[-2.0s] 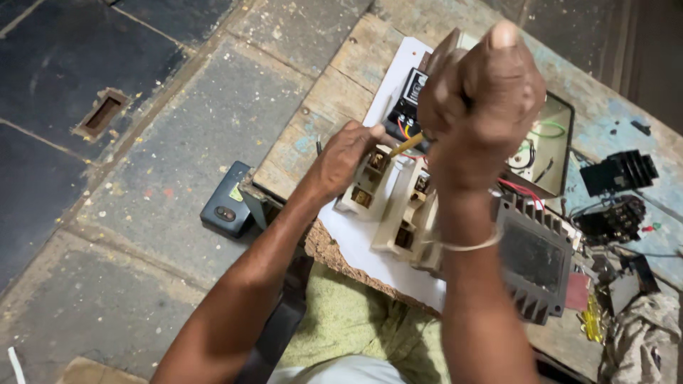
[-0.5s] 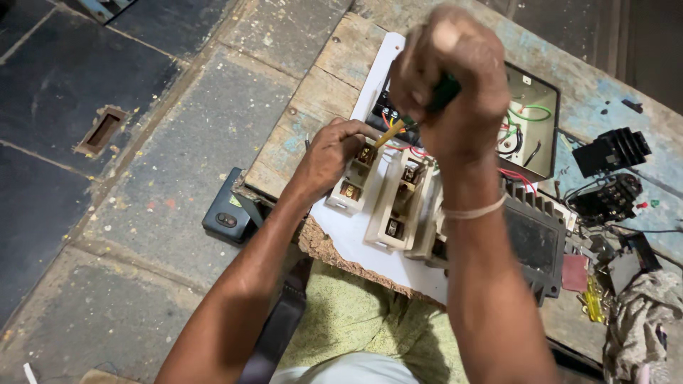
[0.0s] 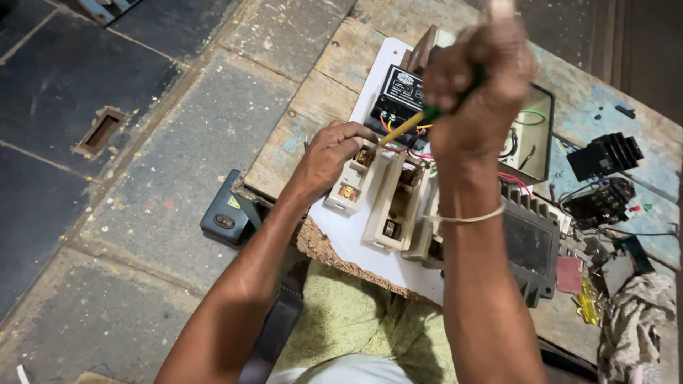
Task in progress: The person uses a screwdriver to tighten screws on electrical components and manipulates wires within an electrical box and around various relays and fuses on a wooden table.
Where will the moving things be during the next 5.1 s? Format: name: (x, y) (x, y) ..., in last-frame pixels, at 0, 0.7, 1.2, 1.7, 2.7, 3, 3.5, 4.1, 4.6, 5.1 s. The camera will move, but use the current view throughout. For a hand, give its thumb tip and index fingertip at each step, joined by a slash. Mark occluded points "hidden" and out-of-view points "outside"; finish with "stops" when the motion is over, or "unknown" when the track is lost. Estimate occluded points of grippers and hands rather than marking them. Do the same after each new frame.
green-handled screwdriver with yellow shaft: (431, 112) (469, 116) (467, 115) (446, 107) (420, 111) (427, 117) (415, 121) (410, 107) (408, 110) (399, 112)
left hand: (360, 144)/(378, 141) (354, 150)/(380, 141) (355, 149)/(381, 143) (364, 147)/(380, 140) (363, 126)/(379, 135) (361, 124)/(378, 136) (359, 121)/(381, 139) (371, 139)/(381, 140) (380, 129)/(402, 118) (385, 133)/(402, 121)
right hand: (517, 24)/(484, 70) (593, 69)/(548, 77) (593, 72)/(543, 86) (529, 44)/(502, 47) (486, 38)/(474, 88) (533, 27)/(485, 87) (490, 20)/(480, 92) (470, 13)/(458, 72) (478, 13)/(450, 66) (459, 10)/(442, 72)

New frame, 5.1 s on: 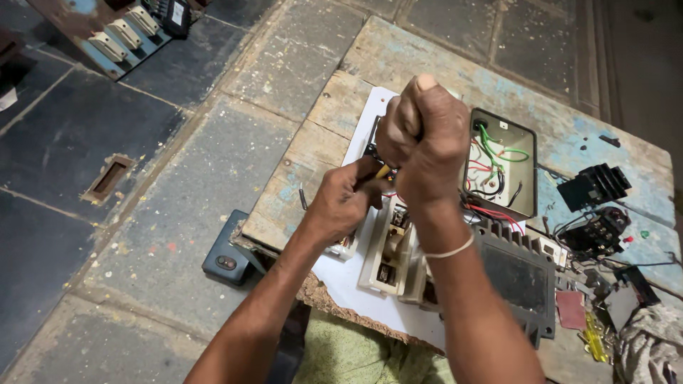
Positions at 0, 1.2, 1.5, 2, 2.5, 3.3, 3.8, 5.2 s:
green-handled screwdriver with yellow shaft: (386, 169) (382, 173) (384, 172) (434, 169) (432, 165) (397, 176) (376, 181) (421, 154)
left hand: (376, 181)/(392, 170) (382, 183)/(392, 170) (383, 181)/(392, 172) (342, 223)/(367, 193) (343, 226)/(367, 201) (348, 220)/(372, 196) (371, 190)/(373, 188) (356, 188)/(371, 182)
right hand: (433, 82)/(424, 132) (413, 96)/(416, 145) (409, 83)/(409, 127) (520, 92)/(486, 135) (525, 107)/(480, 132) (441, 122)/(416, 135) (409, 96)/(406, 150) (478, 73)/(456, 119)

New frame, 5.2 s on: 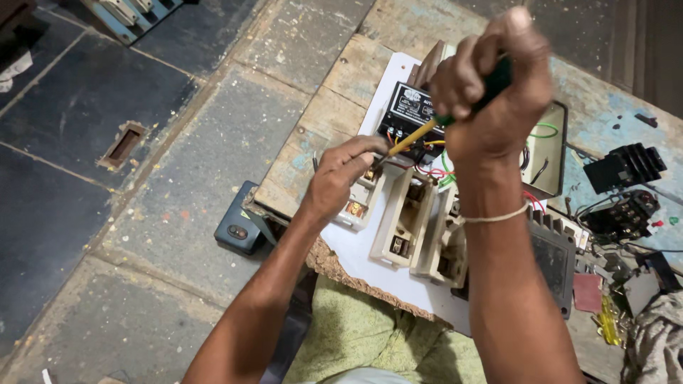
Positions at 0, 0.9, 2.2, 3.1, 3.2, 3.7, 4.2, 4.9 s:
green-handled screwdriver with yellow shaft: (441, 119) (448, 113) (399, 142) (611, 70) (552, 125) (535, 185) (537, 185) (529, 186)
left hand: (370, 158)/(386, 153) (364, 164)/(387, 156) (386, 164)/(391, 155) (389, 163)/(393, 156) (390, 162)/(394, 153) (403, 162)/(392, 150) (414, 173)/(387, 166) (415, 167)/(380, 148)
right hand: (510, 26)/(481, 81) (535, 24)/(496, 61) (449, 45)/(433, 107) (543, 57)/(546, 92) (495, 122)/(503, 116) (440, 188)/(433, 171) (444, 182)/(441, 171) (449, 166)/(454, 164)

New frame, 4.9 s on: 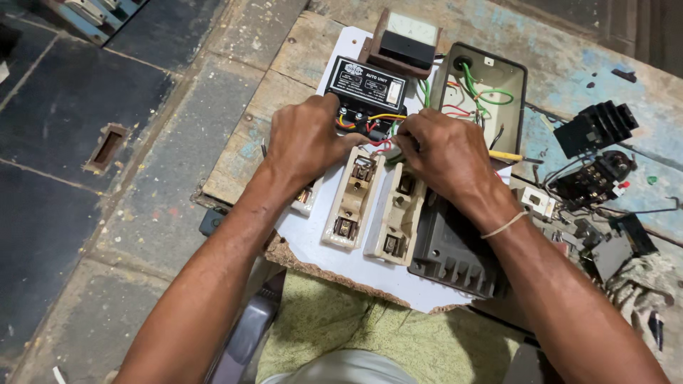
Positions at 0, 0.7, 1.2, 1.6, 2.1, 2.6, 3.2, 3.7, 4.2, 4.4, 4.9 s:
green-handled screwdriver with yellow shaft: (487, 153) (485, 155) (513, 150) (493, 154) (486, 158) (469, 158) (468, 155) (466, 147) stops
thin red wire: (378, 143) (372, 152) (365, 152) (370, 158) (374, 157) (369, 154) (369, 155) (362, 147) stops
left hand: (366, 143)/(328, 126) (360, 146)/(321, 127) (350, 148)/(317, 140) (360, 158)/(352, 155) (368, 152)/(365, 157) (361, 148)/(354, 145) (364, 148)/(360, 142) (353, 143)/(353, 143) (358, 150)/(356, 164) (361, 158)/(360, 153) (350, 151)/(350, 165)
right hand: (401, 138)/(407, 136) (390, 157)/(372, 138) (374, 160)/(371, 154) (383, 162)/(379, 158) (385, 170)/(383, 152) (379, 159)/(382, 150) (381, 150)/(382, 144) (387, 147)/(374, 136) (384, 156)/(379, 148) (384, 153)/(382, 148) (379, 150)/(385, 152)

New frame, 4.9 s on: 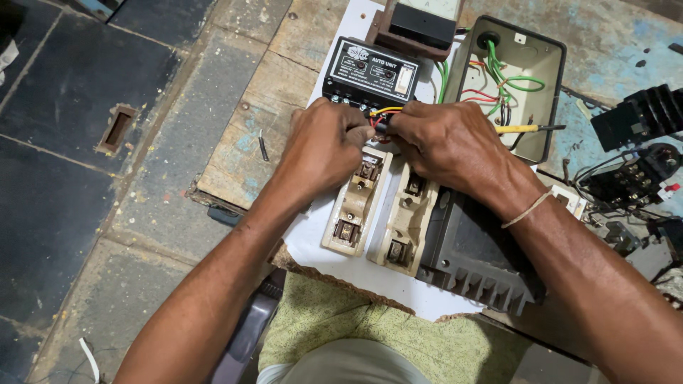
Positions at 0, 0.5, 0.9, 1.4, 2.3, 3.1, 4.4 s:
green-handled screwdriver with yellow shaft: (495, 129) (505, 127) (476, 104) (537, 136) (460, 142) (558, 169) (511, 135)
thin red wire: (379, 134) (384, 137) (394, 140) (390, 139) (402, 133) (402, 130) (383, 139)
left hand: (363, 136)/(363, 152) (360, 144)/(365, 144) (366, 139)/(365, 147) (376, 144)/(371, 145) (373, 113)/(365, 118) (370, 142)/(367, 147) (367, 144)/(362, 138)
right hand: (396, 134)/(403, 137) (407, 136)/(396, 130) (446, 108)/(439, 101) (421, 146)/(423, 134) (431, 158)/(440, 145) (437, 143)/(448, 141) (401, 142)/(410, 146)

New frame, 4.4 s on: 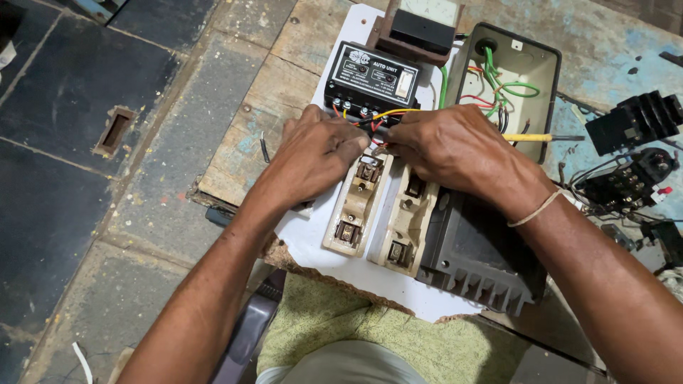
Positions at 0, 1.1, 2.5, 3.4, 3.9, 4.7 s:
green-handled screwdriver with yellow shaft: (502, 138) (499, 143) (481, 88) (465, 79) (461, 82) (420, 102)
thin red wire: (378, 142) (379, 142) (394, 141) (410, 142) stops
left hand: (362, 147)/(358, 142) (368, 147)/(366, 149) (355, 162)/(381, 146) (363, 153)/(391, 142) (370, 153)/(389, 143) (362, 152)/(377, 136)
right hand: (396, 145)/(404, 149) (397, 140)/(396, 141) outside/(560, 25) outside outside (518, 16)/(454, 55)

